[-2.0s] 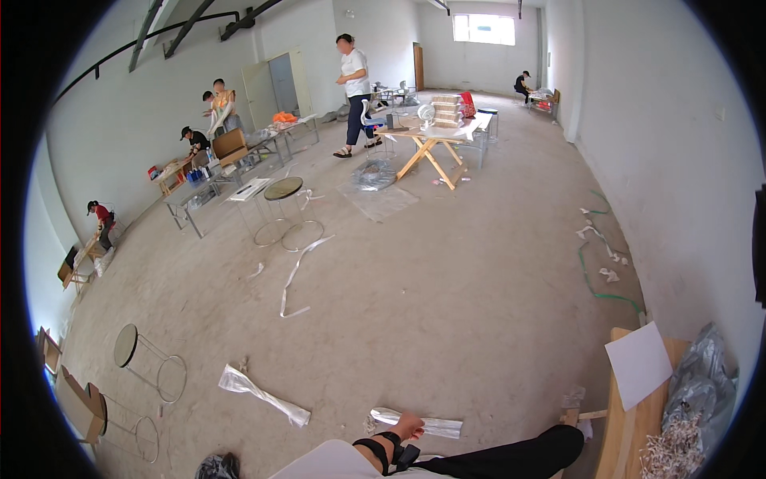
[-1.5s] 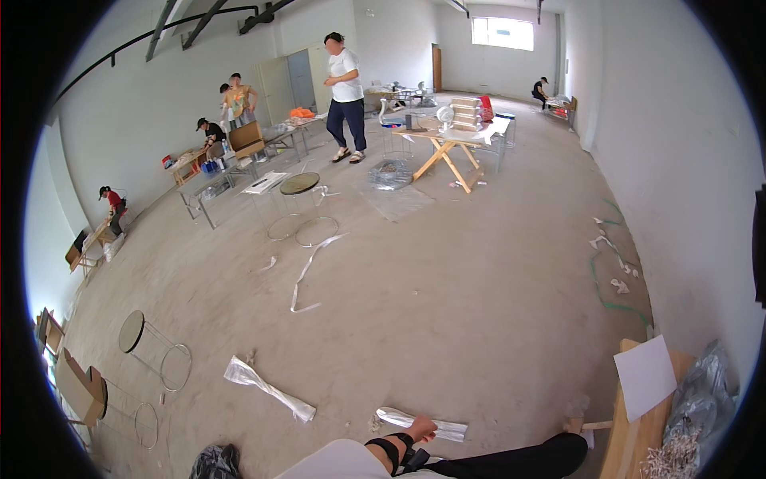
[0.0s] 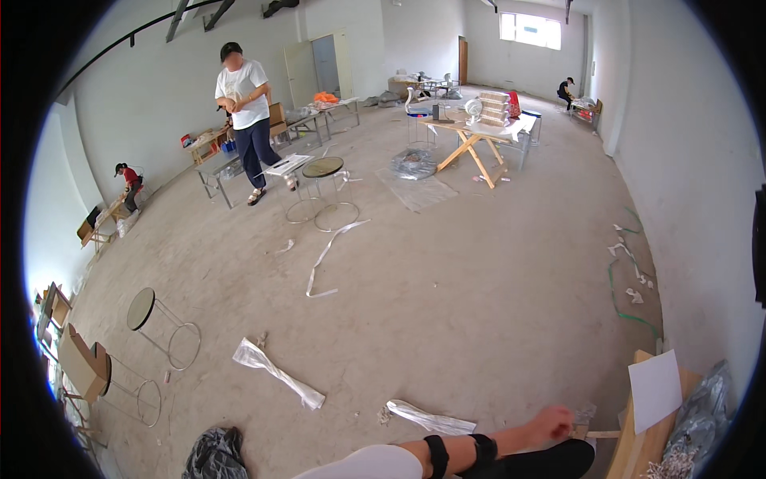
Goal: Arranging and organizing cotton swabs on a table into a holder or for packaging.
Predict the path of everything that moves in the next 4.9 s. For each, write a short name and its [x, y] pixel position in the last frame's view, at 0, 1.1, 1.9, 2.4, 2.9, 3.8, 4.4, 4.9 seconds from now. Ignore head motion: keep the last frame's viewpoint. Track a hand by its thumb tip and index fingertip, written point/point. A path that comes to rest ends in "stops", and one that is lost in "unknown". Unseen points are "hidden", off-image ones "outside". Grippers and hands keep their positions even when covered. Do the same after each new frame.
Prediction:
left hand: [570, 419]/[570, 419] outside stops

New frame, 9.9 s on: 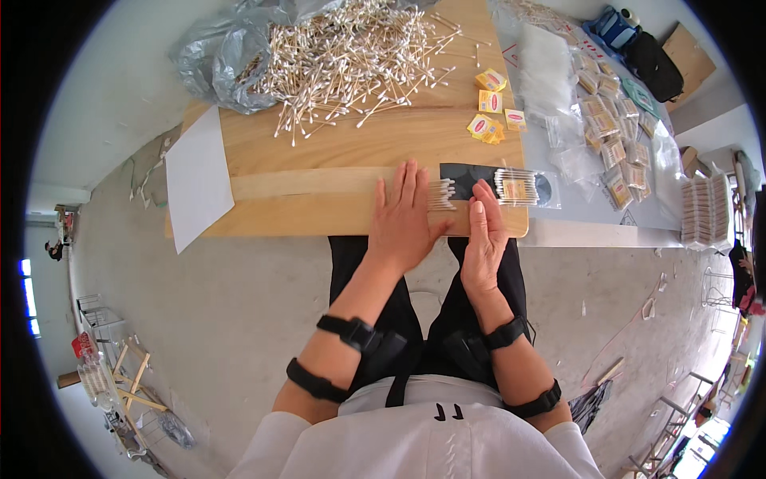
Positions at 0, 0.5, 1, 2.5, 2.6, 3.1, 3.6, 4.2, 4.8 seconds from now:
left hand: [447, 220]/[419, 168] [424, 184]/[392, 149] [383, 155]/[405, 139] [454, 231]/[431, 171] stops
right hand: [481, 201]/[475, 185] [487, 188]/[477, 172] [482, 163]/[464, 148] [457, 203]/[455, 197] [458, 204]/[456, 199] [459, 208]/[457, 202] [457, 204]/[456, 197] stops

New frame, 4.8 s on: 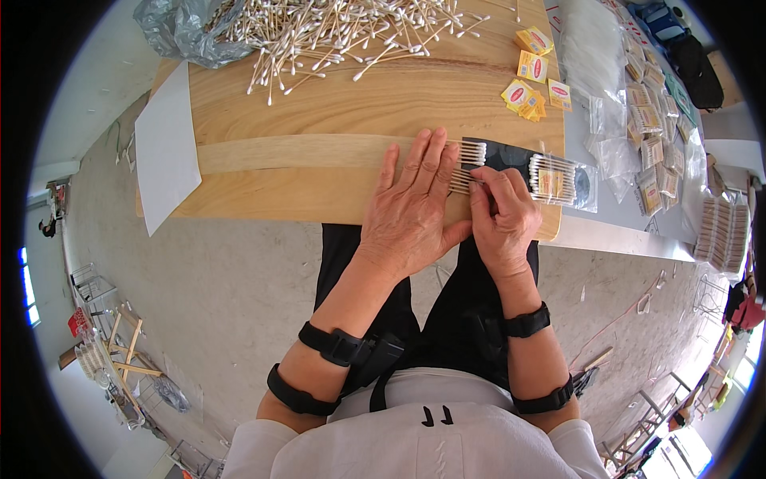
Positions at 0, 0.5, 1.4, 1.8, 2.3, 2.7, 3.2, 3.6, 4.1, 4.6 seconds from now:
right hand: [477, 188]/[478, 172] [476, 186]/[479, 171] [476, 184]/[479, 164] [474, 182]/[480, 159] [475, 187]/[483, 163] [441, 218]/[464, 156] [449, 231]/[487, 148] [497, 160]/[497, 125] [465, 197]/[471, 153] [449, 238]/[480, 158]

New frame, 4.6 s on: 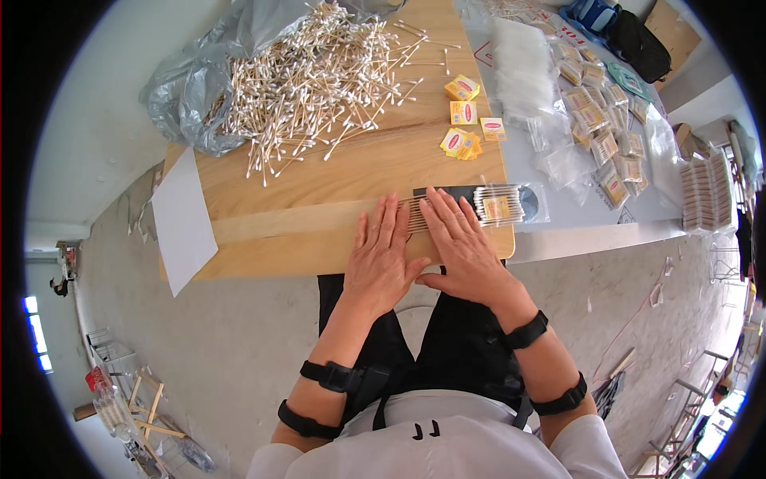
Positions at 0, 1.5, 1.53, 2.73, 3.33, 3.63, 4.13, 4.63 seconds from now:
row of cotton swabs: [415, 216] [471, 208] [471, 208] [470, 206] [476, 206] [492, 204] [501, 203] [500, 203]
left hand: [427, 259]/[402, 206] [458, 189]/[444, 164] [459, 190]/[444, 165] [434, 229]/[432, 227] [454, 188]/[440, 162] [471, 186]/[455, 161] [471, 195]/[463, 170] [410, 204]/[403, 188]
right hand: [418, 273]/[429, 203] [517, 186]/[506, 182] [517, 186]/[506, 182] [509, 191]/[504, 186] [521, 188]/[504, 186] [518, 188]/[505, 186] [522, 187]/[506, 189] [544, 205]/[539, 202]

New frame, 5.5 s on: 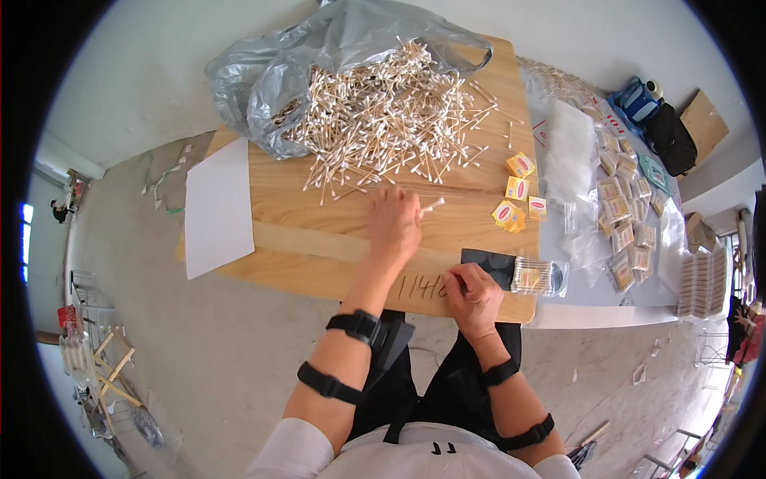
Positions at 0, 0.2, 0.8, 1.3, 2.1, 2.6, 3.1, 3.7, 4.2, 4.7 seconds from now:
small bunch of a few cotton swabs: [431, 206] [440, 229] [432, 233] stops
left hand: [419, 217]/[415, 210] [425, 230]/[420, 221] [408, 226]/[406, 215] [374, 218]/[366, 213] [420, 257]/[418, 250] [353, 202]/[363, 203] [355, 209]/[360, 207] [339, 189]/[344, 187] [384, 182]/[392, 187] [430, 220]/[423, 223]
right hand: [451, 275]/[455, 276] [451, 274]/[457, 272] [374, 348]/[380, 339] [369, 353]/[375, 348] [370, 354]/[374, 353] [404, 350]/[391, 336] [380, 383]/[378, 379] [372, 443]/[373, 433] [394, 350]/[393, 336] [393, 334]/[393, 327]

